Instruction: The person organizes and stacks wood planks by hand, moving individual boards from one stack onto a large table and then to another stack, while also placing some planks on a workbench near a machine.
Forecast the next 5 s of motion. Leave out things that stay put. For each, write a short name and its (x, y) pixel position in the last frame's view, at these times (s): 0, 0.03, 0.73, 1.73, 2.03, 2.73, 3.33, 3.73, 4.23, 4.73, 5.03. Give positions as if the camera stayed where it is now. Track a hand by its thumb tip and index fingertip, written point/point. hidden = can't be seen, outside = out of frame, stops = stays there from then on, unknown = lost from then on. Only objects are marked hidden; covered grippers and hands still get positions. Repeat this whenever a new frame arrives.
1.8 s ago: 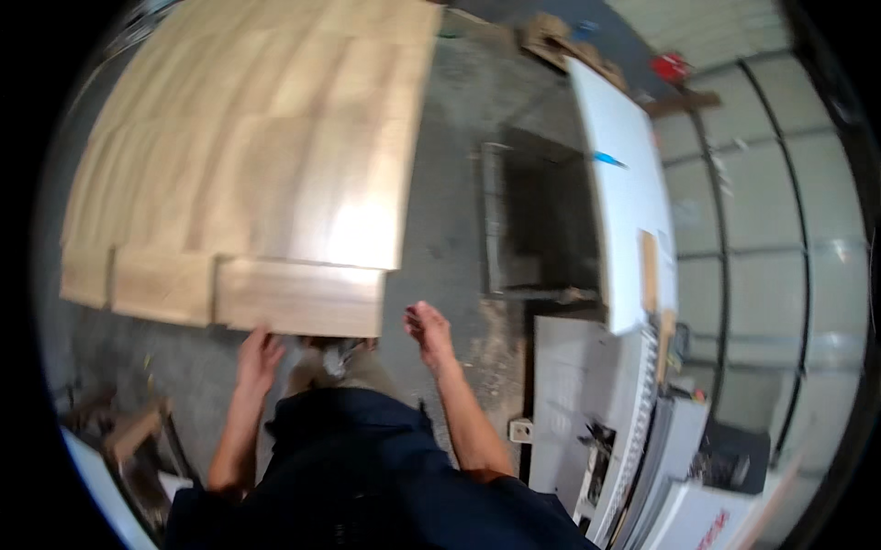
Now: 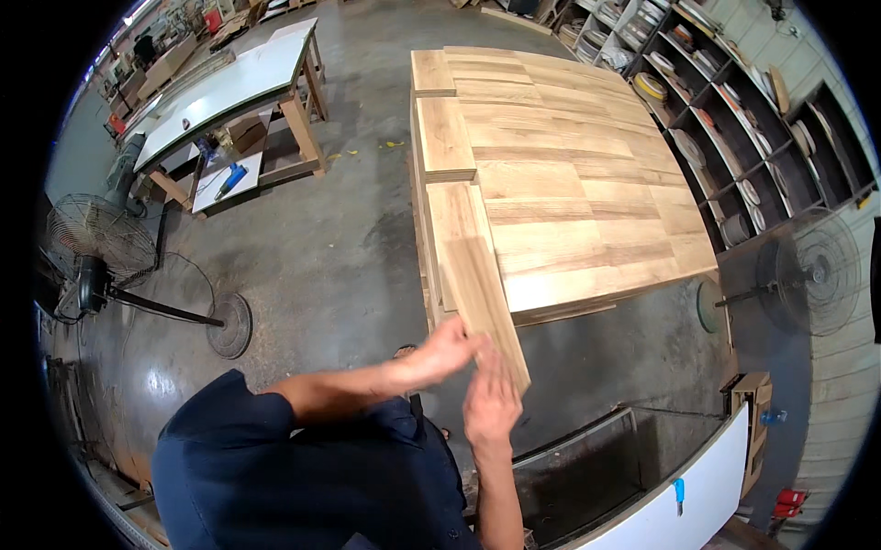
light wood plank: (482, 305) (469, 294) (460, 235) (461, 241) (467, 244) (467, 248) (464, 246) (462, 246) (463, 242) (472, 254) (472, 254)
left hand: (487, 335)/(493, 328) (476, 323)/(483, 316) (450, 251)/(432, 269) (459, 210)/(451, 194) (458, 209)/(451, 199) (453, 203)/(445, 202) (456, 206)/(448, 204) (456, 210)/(452, 206) (483, 228)/(486, 200) (491, 238)/(502, 210) (524, 294)/(542, 270)
right hand: (480, 375)/(488, 354) (471, 366)/(481, 344) (453, 321)/(488, 318) (494, 309)/(481, 308) (490, 307)/(477, 305) (482, 297)/(483, 316) (486, 301)/(488, 317) (486, 306)/(491, 304) (492, 343)/(490, 344) (485, 493)/(484, 485) outside

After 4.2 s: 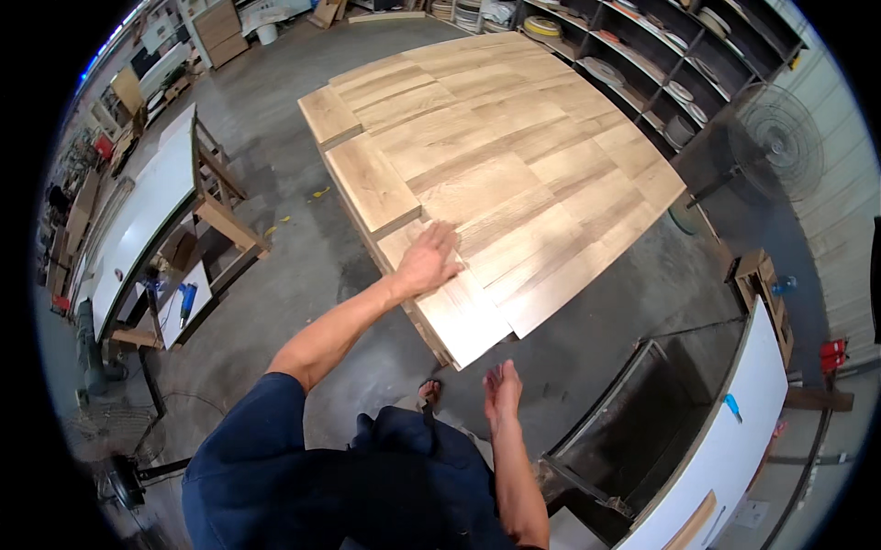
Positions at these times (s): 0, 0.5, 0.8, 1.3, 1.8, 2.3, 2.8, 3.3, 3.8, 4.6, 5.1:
light wood plank: (447, 296) (469, 305) stops
notched wood plank: hidden outside outside outside outside (703, 531) (703, 527) (685, 526) (685, 525) hidden hidden
notched wood plank: hidden hidden hidden hidden outside outside outside outside outside (671, 524) (672, 513)
left hand: (457, 263)/(447, 232) (466, 264)/(465, 231) (526, 313)/(533, 283) (592, 451)/(600, 435) (650, 486)/(652, 479) (703, 495)/(709, 487) (702, 493)/(702, 490) (687, 489)/(690, 482) (683, 524)/(688, 515) (688, 494)/(684, 485) (685, 483)/(681, 478)
right hand: (511, 364)/(508, 362) (563, 489)/(558, 484) outside/(589, 549) outside/(639, 548) outside/(633, 549) outside (650, 545)/(643, 548) outside outside outside outside/(634, 548)

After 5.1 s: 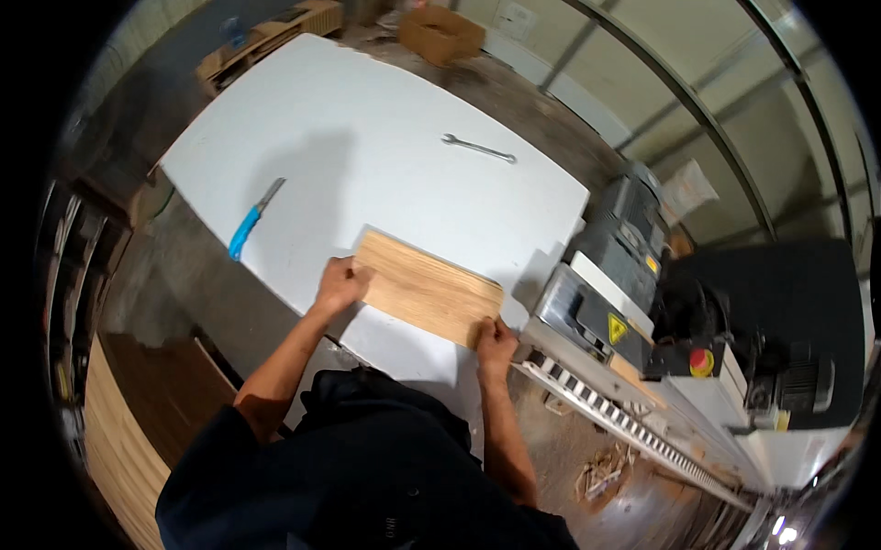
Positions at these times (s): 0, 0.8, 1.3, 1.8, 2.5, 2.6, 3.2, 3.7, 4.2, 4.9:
notched wood plank: (427, 287) (427, 289) (428, 289) (436, 297) (460, 339) hidden hidden hidden hidden hidden
notched wood plank: hidden hidden (562, 305) (573, 314) (444, 288) (438, 286) (426, 285) (409, 264) (404, 270) (402, 268)
left hand: (376, 274)/(372, 273) (406, 251)/(399, 251) (396, 266)/(388, 267) (379, 276)/(374, 274) (383, 277)/(383, 256) (374, 275)/(375, 255) (384, 267)/(374, 264) (410, 252)/(402, 248) (399, 255)/(395, 248) (402, 249)/(399, 243)
right hand: (493, 323)/(491, 322) (381, 303)/(379, 301) (523, 307)/(512, 306) (559, 317)/(545, 313) (401, 327)/(390, 323) (430, 328)/(424, 321) (494, 329)/(490, 322) (441, 304)/(445, 314) (379, 314)/(386, 322) (365, 315)/(374, 322)

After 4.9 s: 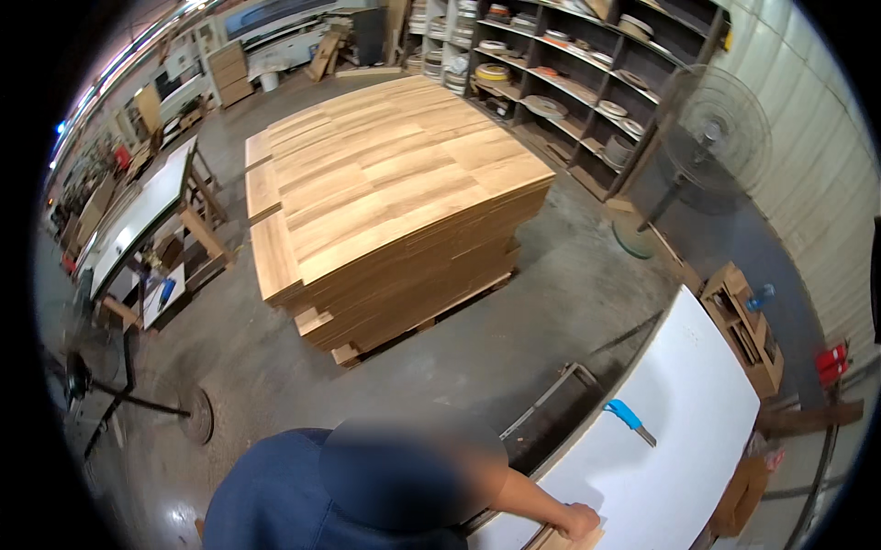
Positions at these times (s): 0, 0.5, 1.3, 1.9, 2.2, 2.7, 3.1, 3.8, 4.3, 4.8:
notched wood plank: (564, 540) outside outside outside outside (562, 533) (589, 533) hidden hidden hidden
right hand: (536, 515)/(526, 519) (537, 505)/(527, 511) outside outside outside outside outside outside stops

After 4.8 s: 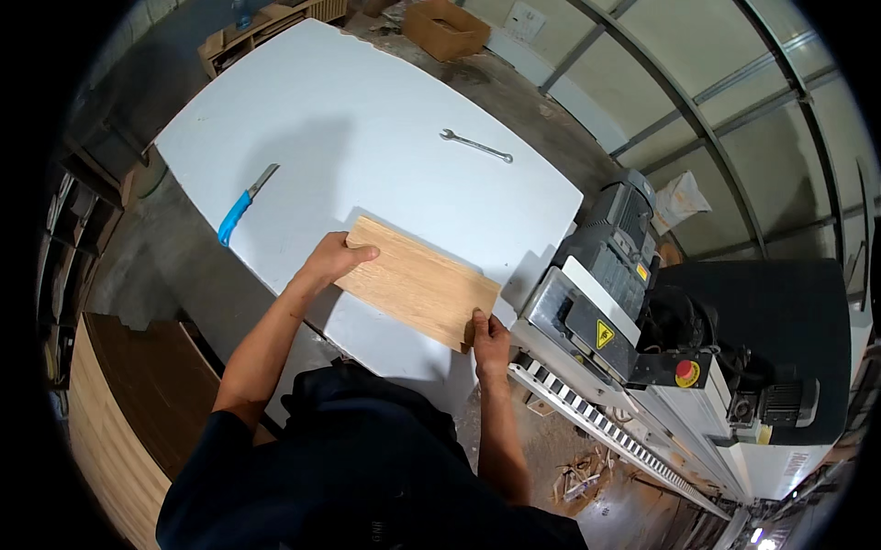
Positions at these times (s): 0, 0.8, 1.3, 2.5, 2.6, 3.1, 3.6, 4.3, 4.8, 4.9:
notched wood plank: (417, 282) (416, 283) (415, 283) (415, 284) (418, 283) (381, 261) hidden hidden hidden hidden
notched wood plank: hidden hidden hidden (560, 310) (558, 307) (521, 301) (416, 285) (421, 282) (411, 275) (403, 272)
left hand: (377, 253)/(371, 247) (377, 252)/(369, 245) (375, 253)/(368, 247) (362, 247)/(356, 242) (357, 248)/(348, 234) (420, 301)/(426, 284) (349, 256)/(347, 240) (369, 256)/(363, 256) (357, 246)/(353, 243) (349, 244)/(342, 242)
right hand: (477, 312)/(471, 319) (477, 312)/(471, 321) (476, 312)/(469, 318) (550, 320)/(526, 313) (550, 317)/(529, 310) (484, 317)/(478, 310) (473, 330)/(498, 320) (491, 306)/(480, 314) (473, 292)/(467, 295) (468, 287)/(467, 287)

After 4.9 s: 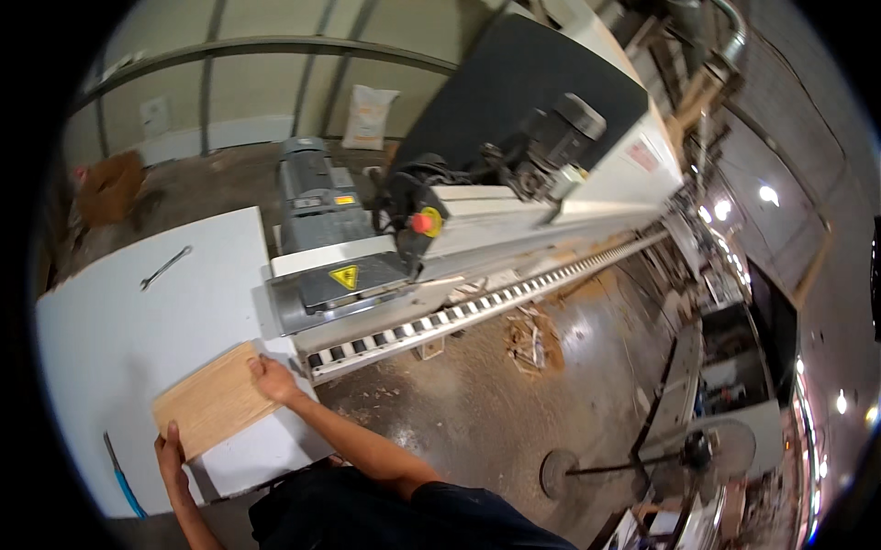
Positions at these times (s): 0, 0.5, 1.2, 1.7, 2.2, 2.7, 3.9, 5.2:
notched wood plank: (216, 400) (219, 396) (206, 411) (214, 410) (213, 411) (204, 419) (181, 426) hidden
notched wood plank: hidden hidden hidden hidden hidden hidden (291, 329) (200, 415)
left hand: (175, 425)/(178, 428) (171, 416)/(174, 418) (160, 427)/(163, 425) (172, 428)/(174, 430) (172, 430)/(172, 431) (160, 432)/(164, 435) (225, 387)/(211, 372) (161, 431)/(165, 437)
right hand: (253, 360)/(259, 359) (252, 354)/(260, 359) (241, 378)/(251, 381) (252, 373)/(259, 373) (250, 372)/(253, 373) (263, 367)/(266, 370) (282, 359)/(275, 361) (240, 377)/(242, 369)

